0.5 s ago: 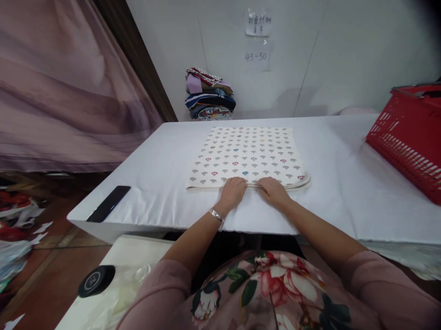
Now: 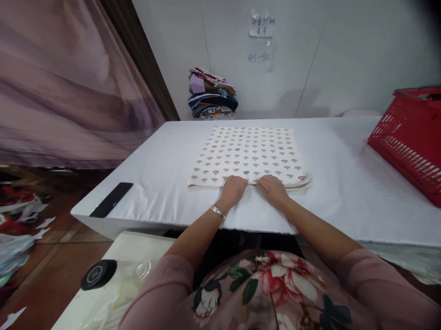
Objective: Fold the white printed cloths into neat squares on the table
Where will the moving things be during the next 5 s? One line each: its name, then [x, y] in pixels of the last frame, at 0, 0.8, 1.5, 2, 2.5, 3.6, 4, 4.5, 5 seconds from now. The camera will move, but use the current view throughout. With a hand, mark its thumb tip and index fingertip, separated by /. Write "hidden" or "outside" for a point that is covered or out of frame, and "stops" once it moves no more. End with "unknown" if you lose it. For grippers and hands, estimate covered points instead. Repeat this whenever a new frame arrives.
left hand: [245, 184]/[246, 186] [249, 187]/[247, 190] [248, 188]/[248, 190] [247, 189]/[246, 189] [242, 187]/[245, 188] [230, 187]/[233, 181] [198, 192]/[201, 191] [211, 184]/[213, 186] [217, 186]/[220, 184]
right hand: [258, 184]/[256, 185] [258, 183]/[257, 185] [258, 190]/[254, 187] [260, 187]/[256, 186] [260, 188]/[256, 186] [248, 187]/[245, 186] stops

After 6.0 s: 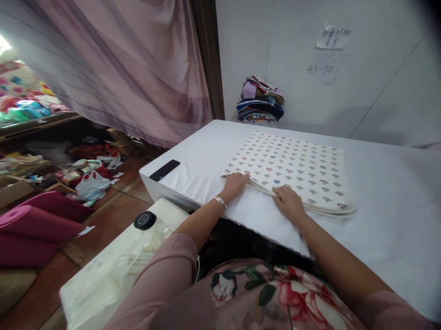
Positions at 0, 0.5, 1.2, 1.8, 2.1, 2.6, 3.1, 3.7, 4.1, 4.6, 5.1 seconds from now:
left hand: [245, 181]/[249, 179] [245, 182]/[248, 184] [246, 180]/[247, 180] [245, 184]/[248, 186] [246, 183]/[247, 185] [246, 182]/[247, 183] [246, 182]/[248, 184] [246, 185]/[246, 186] stops
right hand: [275, 195]/[272, 192] [275, 195]/[272, 193] [275, 195]/[272, 193] [275, 195]/[272, 193] [275, 195]/[272, 193] [275, 195]/[272, 193] [275, 195]/[272, 192] [275, 194]/[273, 193] [274, 195]/[272, 192] [275, 196]/[271, 194] [267, 193]/[263, 191]

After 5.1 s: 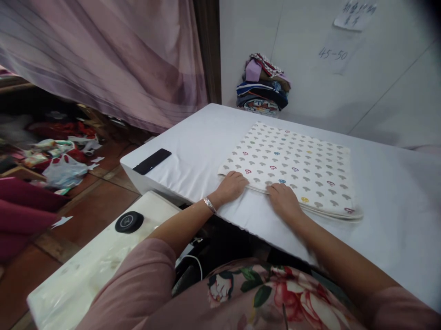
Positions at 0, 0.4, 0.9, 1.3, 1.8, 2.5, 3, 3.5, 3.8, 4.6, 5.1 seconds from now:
white mushroom-print cloth: [291, 164] [292, 164] [292, 166] [292, 167] [293, 168] [292, 167] [292, 168] [293, 166] [291, 163] [283, 160] [285, 158]
left hand: [243, 186]/[248, 185] [241, 186]/[248, 180] [218, 179]/[225, 172] [221, 177]/[220, 173] [223, 172]/[223, 175] [217, 174]/[219, 170] [215, 176]/[222, 176] [217, 177]/[225, 174] [238, 184]/[239, 173] [237, 182]/[235, 169] [277, 185]/[274, 178]
right hand: [272, 194]/[266, 190] [253, 188]/[249, 184] [252, 187]/[250, 184] [252, 187]/[249, 184] [252, 187]/[249, 184] [252, 187]/[248, 184] [252, 187]/[244, 183] [251, 187]/[243, 184] [245, 185]/[244, 183] [350, 229]/[344, 215] [357, 219]/[354, 219]

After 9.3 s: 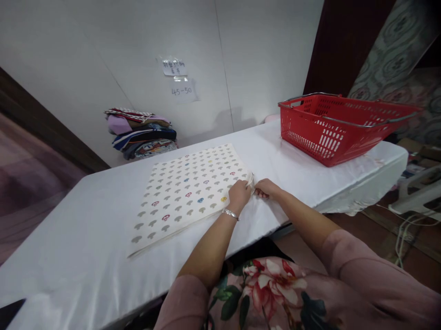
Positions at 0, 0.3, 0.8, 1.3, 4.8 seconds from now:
left hand: [247, 187]/[248, 189] [251, 188]/[251, 188] [254, 190]/[253, 190] [253, 190]/[253, 188] [165, 172]/[158, 171]

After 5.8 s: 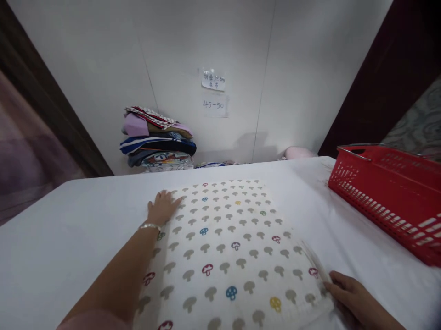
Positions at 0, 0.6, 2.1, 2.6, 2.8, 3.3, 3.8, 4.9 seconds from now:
left hand: [181, 199]/[173, 194] [175, 218]/[169, 209] [173, 228]/[166, 217] [181, 198]/[171, 193] [180, 199]/[169, 194] [180, 205]/[169, 199] outside/[132, 311] outside

